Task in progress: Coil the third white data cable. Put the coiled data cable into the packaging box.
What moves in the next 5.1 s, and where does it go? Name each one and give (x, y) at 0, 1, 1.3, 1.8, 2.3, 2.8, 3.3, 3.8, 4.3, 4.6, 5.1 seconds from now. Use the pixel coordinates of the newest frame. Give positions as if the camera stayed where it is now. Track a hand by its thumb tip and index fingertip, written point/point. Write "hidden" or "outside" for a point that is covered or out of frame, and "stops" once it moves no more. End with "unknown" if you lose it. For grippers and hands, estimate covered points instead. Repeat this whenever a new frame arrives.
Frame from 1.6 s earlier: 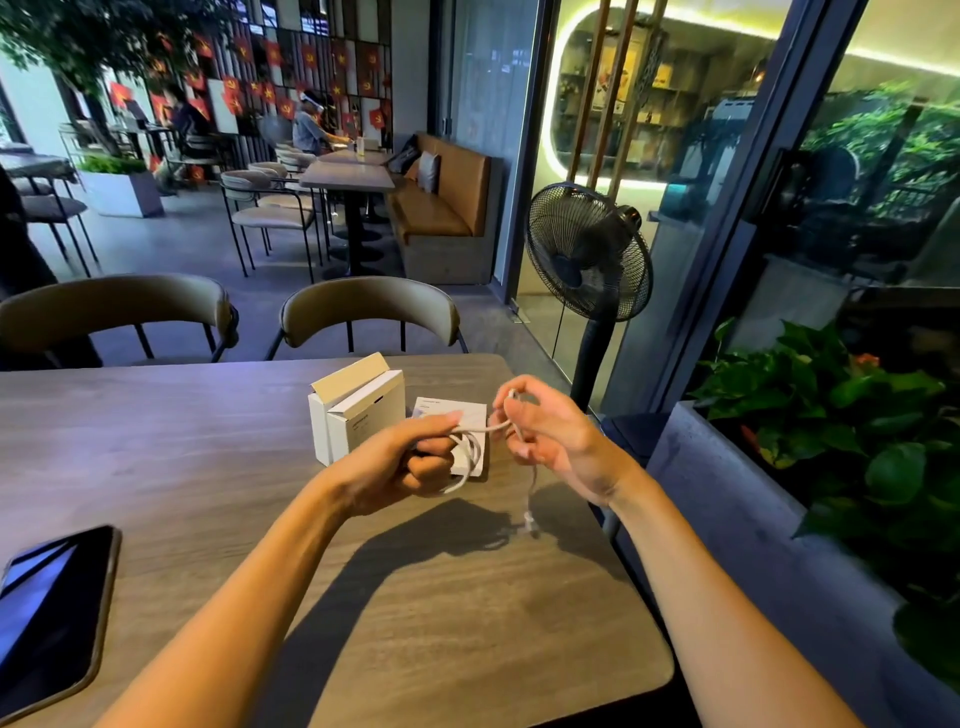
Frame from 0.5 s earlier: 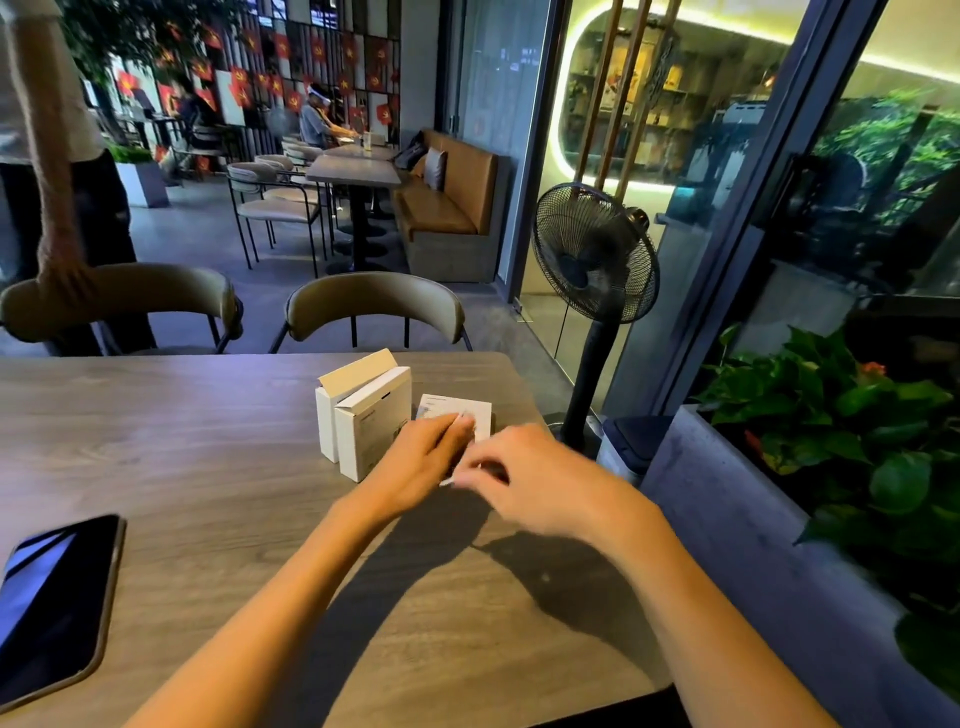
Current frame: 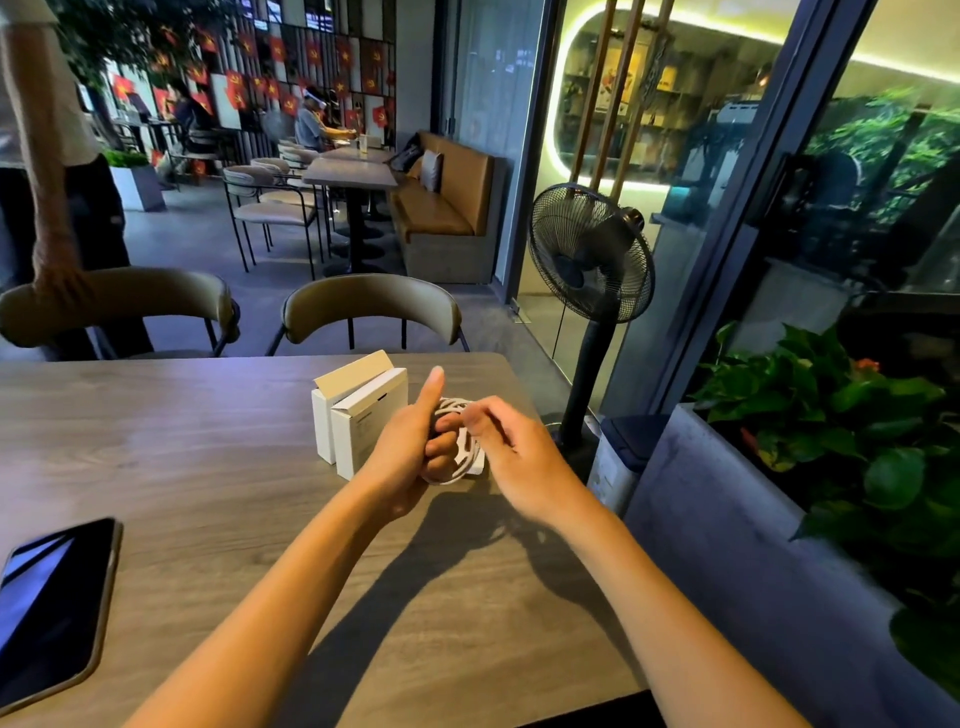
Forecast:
white data cable: (454, 440) (475, 439) (475, 442) (466, 446) (477, 446) (475, 444) (465, 442) (471, 447) (517, 442) (530, 437) (517, 383)
white packaging box: (453, 438) (453, 438) (453, 438) (453, 438) (453, 438) (453, 438) (453, 438) (453, 438) (453, 438) (456, 427) (486, 489)
left hand: (443, 372)/(447, 433) (469, 395)/(496, 422) (464, 407)/(487, 432) (459, 427)/(459, 421) (482, 437)/(480, 432) (472, 437)/(476, 428) (456, 443)/(453, 417) (444, 419)/(462, 416) (466, 457)/(462, 430) (464, 468)/(464, 439) (473, 422)/(487, 398)
right hand: (461, 410)/(449, 425) (497, 403)/(480, 420) (495, 408)/(480, 417) (496, 448)/(485, 426) (491, 450)/(487, 437) (468, 452)/(477, 426) (467, 455)/(478, 469) (477, 459)/(485, 450) (529, 438)/(539, 430) (543, 433)/(554, 428) (534, 396)/(528, 395)

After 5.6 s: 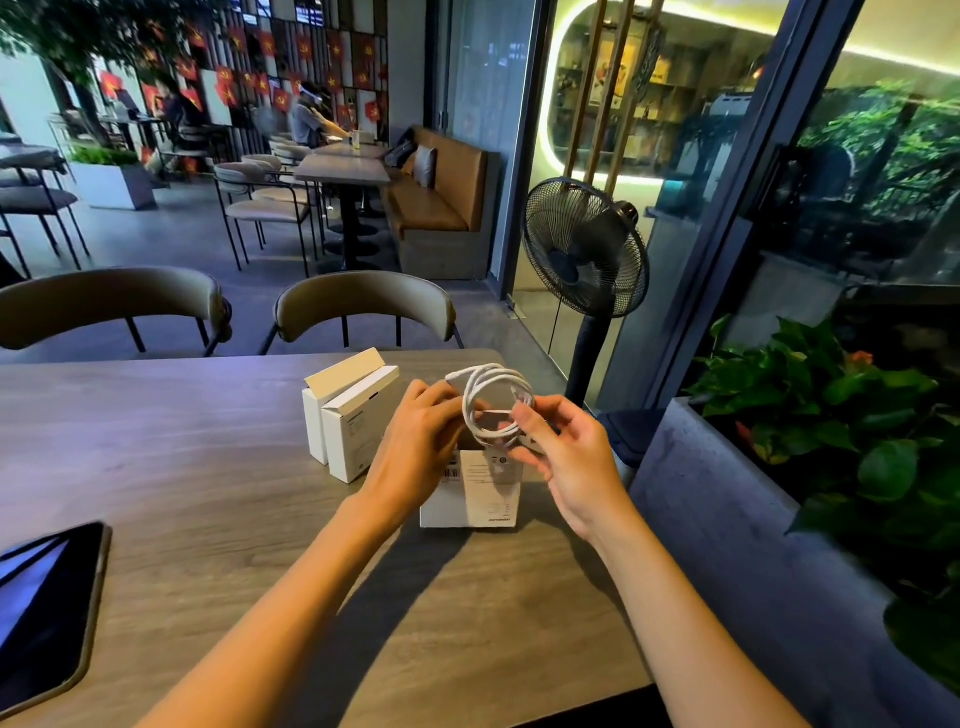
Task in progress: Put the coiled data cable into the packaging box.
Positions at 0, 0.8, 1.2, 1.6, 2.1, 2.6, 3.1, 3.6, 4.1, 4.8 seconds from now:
white data cable: (497, 405) (532, 416) (550, 375) (508, 378) (496, 364) (499, 365) (487, 377) (500, 379) (551, 362) (488, 416)
left hand: (469, 427)/(481, 407) (458, 426)/(474, 398) (462, 385)/(469, 360) (500, 375)/(494, 341) (482, 362)/(489, 349) (486, 358)/(488, 345) (472, 360)/(474, 347) (517, 391)/(512, 375) (457, 391)/(438, 382) (482, 452)/(472, 410)
right hand: (517, 413)/(515, 409) (553, 410)/(550, 395) (567, 382)/(560, 379) (533, 379)/(535, 369) (523, 367)/(527, 350) (524, 368)/(531, 351) (511, 385)/(518, 367) (526, 378)/(531, 365) (571, 367)/(571, 361) (510, 419)/(512, 406)

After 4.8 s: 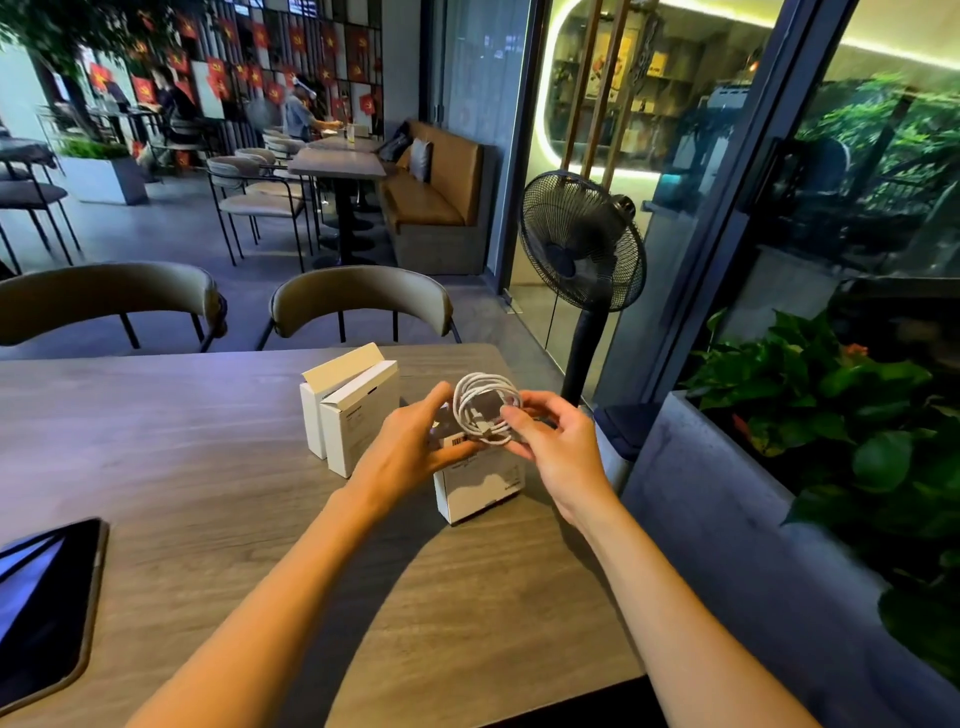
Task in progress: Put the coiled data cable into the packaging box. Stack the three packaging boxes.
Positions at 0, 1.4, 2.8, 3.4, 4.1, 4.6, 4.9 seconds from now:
white data cable: (486, 408) (500, 433) hidden hidden hidden hidden hidden
white packaging box: (480, 474) (497, 473) (488, 460) (485, 470) (495, 584) (487, 599) (500, 523)
left hand: (480, 444)/(471, 402) (501, 469)/(498, 405) (460, 439)/(465, 412) (460, 437)/(458, 440) (472, 457)/(473, 458) (469, 458)/(465, 460) (481, 472)/(468, 455)
right hand: (508, 410)/(511, 398) (524, 424)/(519, 414) (520, 438)/(530, 427) (523, 432)/(522, 429) (499, 486)/(504, 488) (468, 557)/(480, 510) (491, 477)/(520, 466)

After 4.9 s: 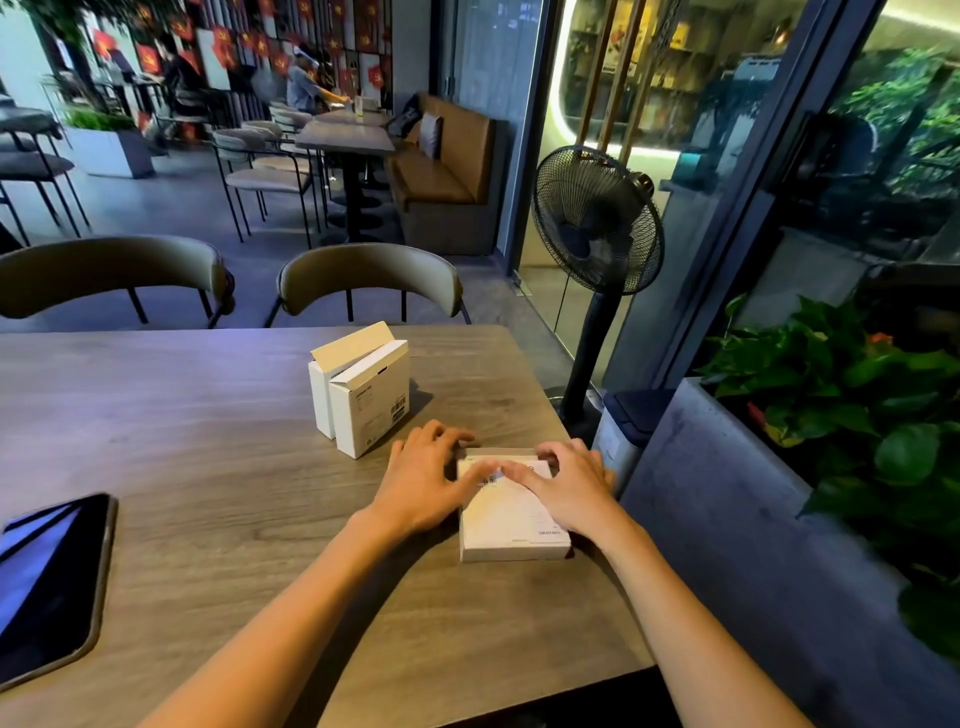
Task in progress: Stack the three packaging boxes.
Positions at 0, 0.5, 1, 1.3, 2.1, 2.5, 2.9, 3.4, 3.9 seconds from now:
white packaging box: (510, 507) (509, 488) (487, 449) (481, 444) (487, 439) (530, 419) (531, 409) (542, 398) (542, 398)
white packaging box: (370, 398) (370, 398) (370, 398) (370, 398) (378, 384) (427, 403) (457, 435) (458, 440) (451, 441)
left hand: (492, 457)/(479, 438) (495, 430)/(489, 430) (455, 412)/(456, 409) (453, 409)/(456, 410) (390, 371)/(374, 347) (419, 403)/(416, 378) (439, 403)/(442, 395) stops
right hand: (503, 462)/(531, 451) (533, 424)/(541, 429) (506, 410)/(511, 410) (506, 416)/(505, 406) (498, 429)/(510, 411) (540, 423)/(553, 389) (513, 418)/(543, 387) (470, 407)/(476, 387) (471, 404)/(477, 404)

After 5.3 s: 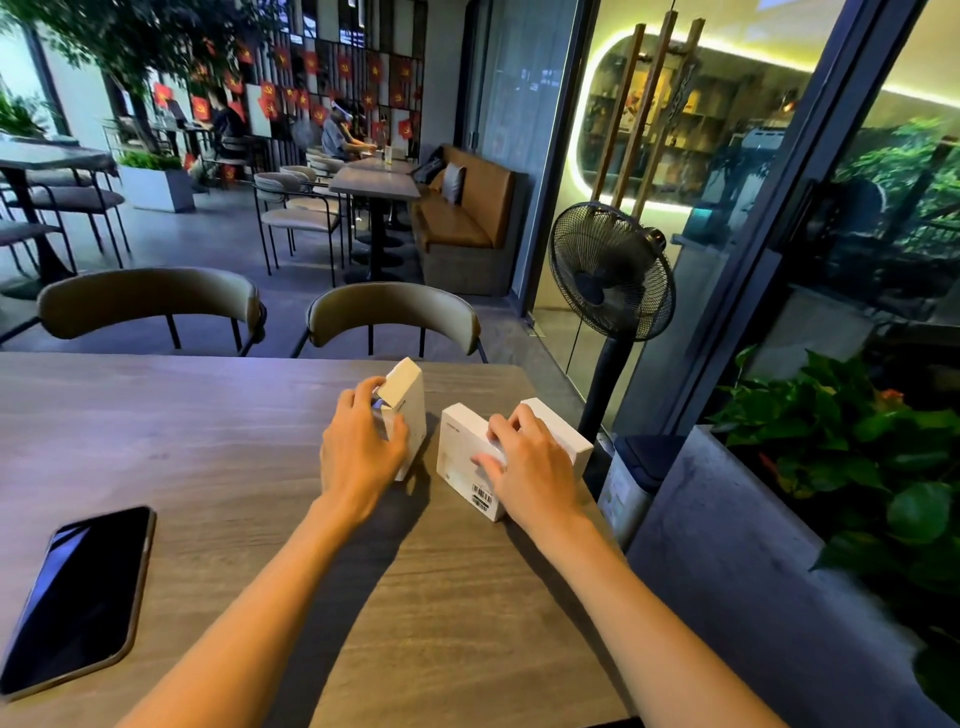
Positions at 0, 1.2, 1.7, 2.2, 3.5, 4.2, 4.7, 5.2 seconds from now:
white packaging box: (558, 440) hidden (519, 456) (502, 454) (501, 443) (501, 443) (501, 443) (508, 457)
white packaging box: (471, 461) (517, 437) (443, 408) stops
white packaging box: (402, 417) (442, 480) (458, 493) (462, 519) (464, 505) (448, 494) (447, 499) (452, 505)
left hand: (405, 417)/(384, 383) (426, 459)/(412, 436) (471, 485)/(420, 454) (467, 483)/(449, 442) (462, 477)/(433, 428) (435, 452)/(437, 440) (427, 441)/(430, 461) (422, 450)/(417, 455)
right hand: (474, 451)/(490, 434) (559, 437)/(581, 437) (504, 462)/(519, 432) (498, 465)/(497, 466) (478, 446)/(478, 441) (462, 452)/(458, 444) (453, 490)/(458, 460) (524, 464)/(559, 466)

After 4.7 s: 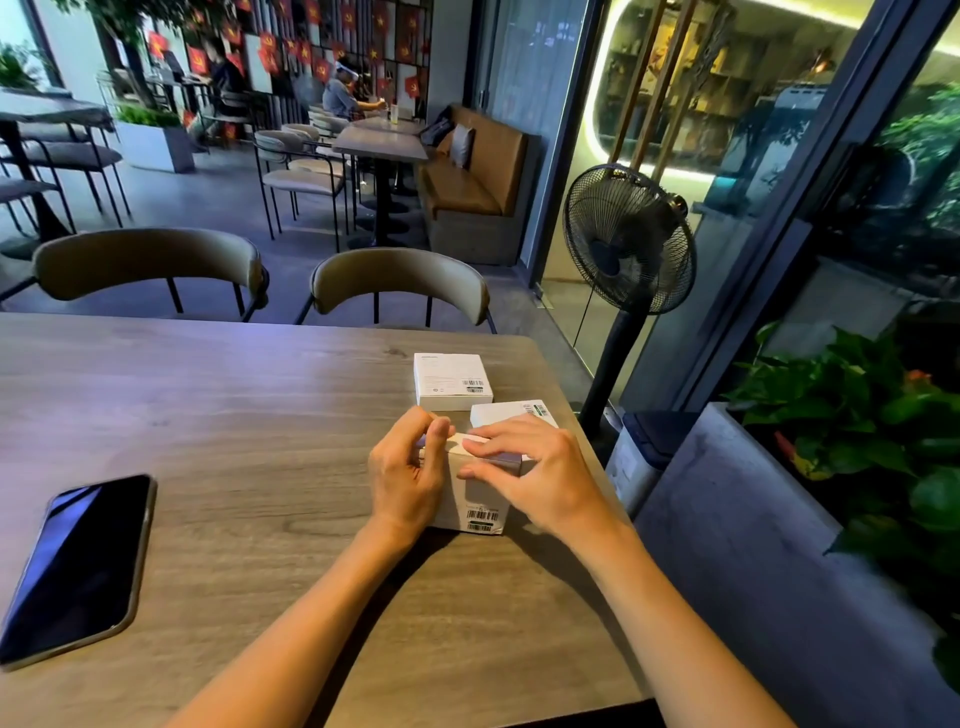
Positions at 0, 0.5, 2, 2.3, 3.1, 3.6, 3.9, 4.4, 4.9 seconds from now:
white packaging box: (513, 422) (519, 432) (450, 417) (451, 412) (427, 393) (418, 388) (419, 391) (425, 411) (480, 410)
white packaging box: (451, 380) (451, 380) (490, 405) (413, 389) (403, 372) (389, 374) (404, 371) (416, 384) (481, 389)
white packaging box: (470, 486) (466, 484) (459, 459) (460, 464) (445, 451) (442, 443) (444, 450) (448, 465) (477, 462)
left hand: (438, 416)/(441, 436) (432, 424)/(427, 430) (435, 406)/(430, 393) (431, 400)/(426, 383) (416, 390)/(401, 375) (416, 385)/(396, 366) (419, 388)/(398, 375) (412, 408)/(395, 386) (480, 426)/(437, 374)
right hand: (465, 466)/(470, 436) (537, 440)/(572, 443) (488, 403)/(523, 404) (472, 421)/(476, 420) (455, 407)/(451, 396) (446, 388)/(435, 397) (444, 395)/(439, 403) (462, 388)/(439, 405) (540, 388)/(504, 382)

